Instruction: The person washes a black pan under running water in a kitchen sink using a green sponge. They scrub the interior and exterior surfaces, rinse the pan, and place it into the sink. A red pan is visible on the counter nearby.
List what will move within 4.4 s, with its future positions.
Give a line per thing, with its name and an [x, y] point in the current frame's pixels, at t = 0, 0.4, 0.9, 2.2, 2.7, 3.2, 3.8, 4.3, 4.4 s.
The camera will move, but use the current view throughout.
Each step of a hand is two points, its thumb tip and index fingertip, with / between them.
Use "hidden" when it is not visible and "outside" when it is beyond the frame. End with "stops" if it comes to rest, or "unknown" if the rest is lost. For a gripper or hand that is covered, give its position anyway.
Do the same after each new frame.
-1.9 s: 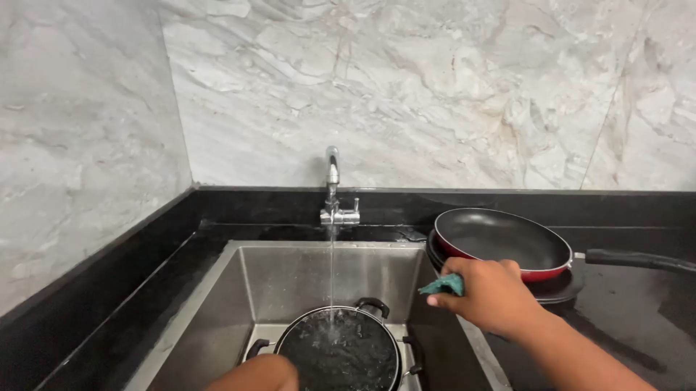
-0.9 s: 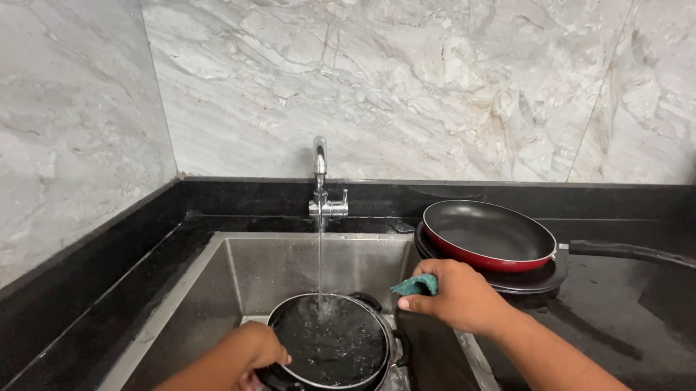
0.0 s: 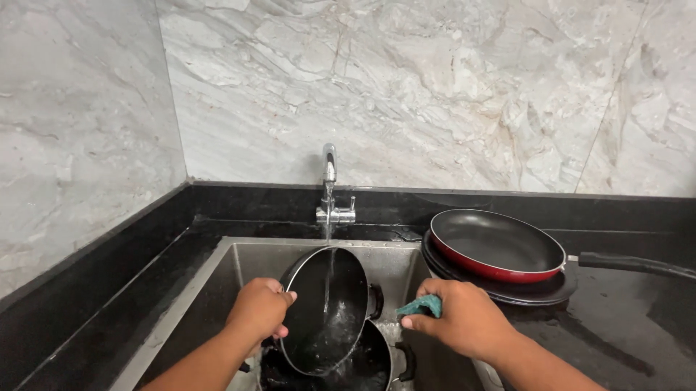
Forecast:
black two-handled pan: [324, 311] [335, 295] [346, 253] [340, 313] [351, 301] [345, 293] [325, 309] [340, 330] [345, 329]
green sponge: [423, 306] [422, 309] [464, 261] [440, 275] [452, 257] [447, 258] [428, 288] [434, 282] [437, 277]
left hand: [293, 293]/[284, 309] [302, 286]/[286, 291] [292, 258]/[275, 264] [277, 290]/[266, 300] [287, 302]/[290, 300] [281, 297]/[282, 282] [260, 266]/[251, 254] [287, 315]/[257, 320] [294, 324]/[267, 326]
right hand: [402, 323]/[423, 309] [401, 325]/[423, 315] [449, 261]/[446, 261] [428, 279]/[423, 269] [436, 258]/[430, 236] [431, 262]/[424, 237] [415, 294]/[408, 286] [420, 287]/[414, 281] [423, 282]/[419, 273]

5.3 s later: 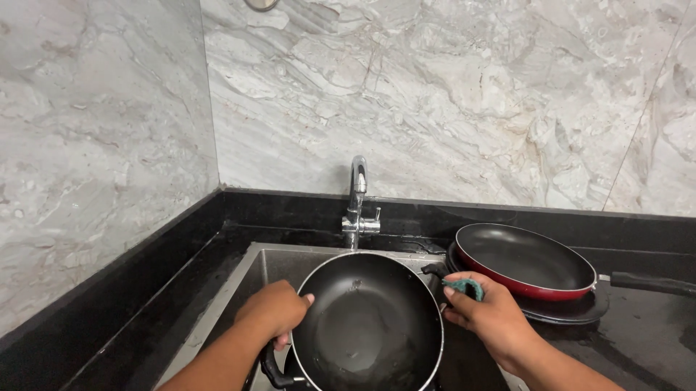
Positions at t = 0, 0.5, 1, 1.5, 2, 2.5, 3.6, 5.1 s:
black two-handled pan: [367, 325] [359, 292] [377, 303] [346, 297] [368, 315] [383, 296] [373, 287] [355, 317]
green sponge: [465, 288] [475, 278] [486, 244] [373, 269] [417, 275] [445, 251] [451, 267] [402, 276]
left hand: [309, 295]/[290, 325] [305, 256]/[290, 275] [332, 269]/[317, 270] [331, 272]/[321, 270] [345, 278]/[335, 275] [336, 246]/[302, 196] [327, 270]/[323, 254] [327, 279]/[341, 265]
right hand: [448, 291]/[444, 284] [458, 278]/[453, 283] [474, 243]/[462, 253] [363, 287]/[369, 239] [407, 284]/[406, 248] [438, 261]/[433, 247] [429, 266]/[423, 268] [387, 298]/[391, 251]

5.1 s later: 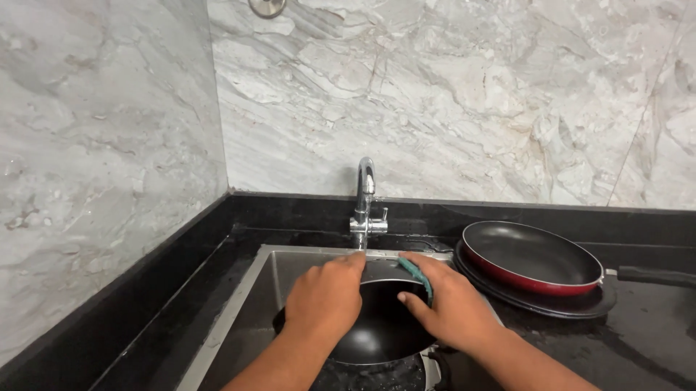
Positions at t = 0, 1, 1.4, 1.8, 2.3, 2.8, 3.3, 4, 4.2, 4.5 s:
black two-handled pan: [372, 317] [378, 292] [380, 319] [380, 322] [372, 284] [383, 330] [387, 309] [379, 304] [381, 305] [381, 315]
green sponge: [416, 276] [454, 273] [432, 270] [426, 275] [444, 287] [427, 268] [455, 284] [449, 286] stops
left hand: [343, 281]/[356, 266] [333, 255]/[309, 244] [348, 270]/[339, 266] [358, 271]/[350, 262] [321, 241]/[318, 241] [363, 270]/[358, 259] [335, 290]/[329, 266] [329, 295]/[307, 279] [327, 304]/[322, 304] [318, 324]/[330, 333]
right hand: [402, 298]/[405, 252] [433, 279]/[429, 281] [422, 286]/[426, 258] [413, 293]/[417, 249] [421, 290]/[419, 277] [426, 279]/[415, 255] [446, 296]/[439, 276] [434, 303]/[426, 295] [437, 298]/[430, 297] [437, 300]/[431, 305]

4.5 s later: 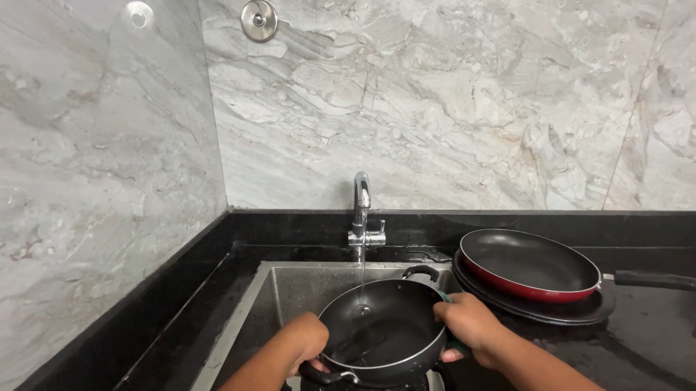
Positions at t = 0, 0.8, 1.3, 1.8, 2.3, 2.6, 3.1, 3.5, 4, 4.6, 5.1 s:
black two-handled pan: [382, 330] [372, 330] [371, 322] [372, 329] [375, 326] [373, 343] [363, 329] [360, 330] [370, 336] [364, 319] [363, 334]
green sponge: [449, 301] [449, 347] [447, 338] [438, 299] [444, 287] [425, 320] [431, 313] [443, 283] [417, 281] [434, 297] [413, 289]
left hand: [319, 342]/[332, 351] [316, 327]/[317, 336] [316, 289]/[310, 322] [321, 309]/[315, 315] [317, 330]/[327, 332] [314, 325]/[322, 339] [313, 304]/[318, 278] [324, 293]/[334, 268] [347, 292]/[359, 269] [338, 279]/[356, 260] [319, 282]/[326, 250]
right hand: [436, 312]/[431, 317] [430, 327]/[418, 326] [433, 319]/[420, 312] [432, 315]/[425, 315] [428, 302]/[425, 298] [411, 337]/[431, 310] [434, 334]/[435, 293] [441, 297]/[443, 264] [410, 301]/[406, 258] [420, 308]/[412, 280] [422, 312]/[411, 275]

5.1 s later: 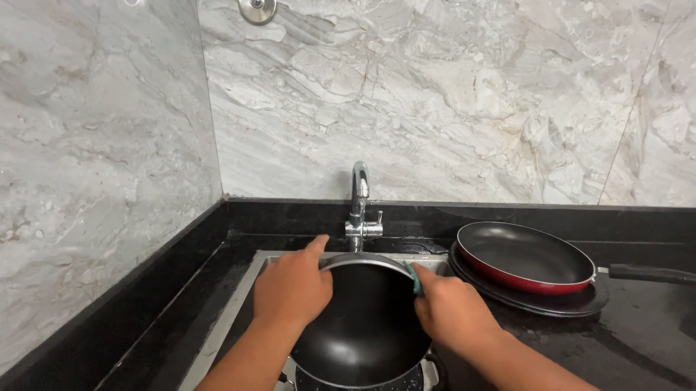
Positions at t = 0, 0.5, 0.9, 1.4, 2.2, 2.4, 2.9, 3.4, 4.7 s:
black two-handled pan: [362, 321] [353, 303] [350, 287] [346, 269] [390, 282] [387, 267] [354, 299] [350, 306] [353, 327]
green sponge: [413, 278] [433, 267] [435, 278] [418, 287] [453, 257] [456, 266] [414, 302] [420, 293] [425, 300]
left hand: [318, 268]/[326, 236] [308, 255]/[322, 241] [291, 244]/[290, 239] [286, 244]/[286, 239] [324, 265]/[316, 290] [315, 259]/[339, 279] [315, 257]/[331, 278] [319, 257]/[310, 260] [347, 274]/[348, 298]
right hand: [422, 301]/[411, 264] [422, 272]/[416, 253] [438, 261]/[421, 262] [398, 289]/[398, 263] [455, 272]/[443, 236] [456, 275]/[441, 238] [406, 319]/[403, 276] [413, 323]/[405, 286] [413, 291]/[415, 281]

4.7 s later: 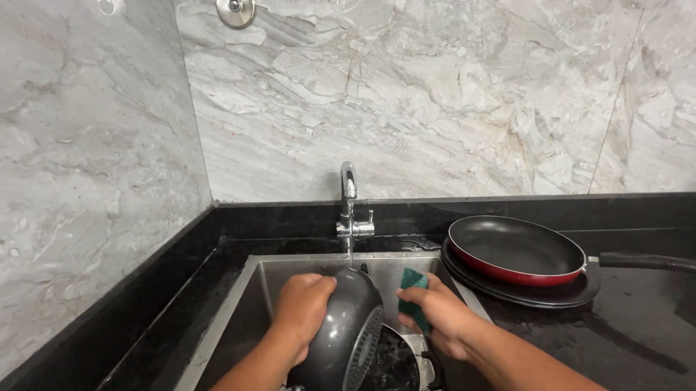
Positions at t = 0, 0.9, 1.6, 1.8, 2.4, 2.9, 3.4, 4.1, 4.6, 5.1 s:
black two-handled pan: [340, 331] [348, 332] [339, 311] [346, 311] [366, 323] [359, 310] [357, 297] [363, 261] [362, 271] [351, 263]
green sponge: [413, 299] [373, 284] [365, 298] [369, 289] [378, 280] [387, 269] [395, 265] [422, 247] [440, 235] [435, 240]
left hand: [333, 278]/[335, 302] [340, 260]/[345, 299] [323, 262]/[333, 281] [332, 264]/[344, 279] [358, 278]/[361, 299] [349, 258]/[331, 295] [331, 249]/[336, 279] [281, 241]/[309, 249] [281, 230]/[307, 237] [258, 242]/[289, 244]
right hand: [401, 290]/[404, 280] [377, 305]/[375, 270] [375, 316]/[364, 283] [378, 311]/[370, 276] [386, 301]/[375, 261] [394, 291]/[386, 250] [399, 287]/[394, 244] [445, 246]/[406, 253] [447, 242]/[423, 233] [431, 244]/[411, 239]

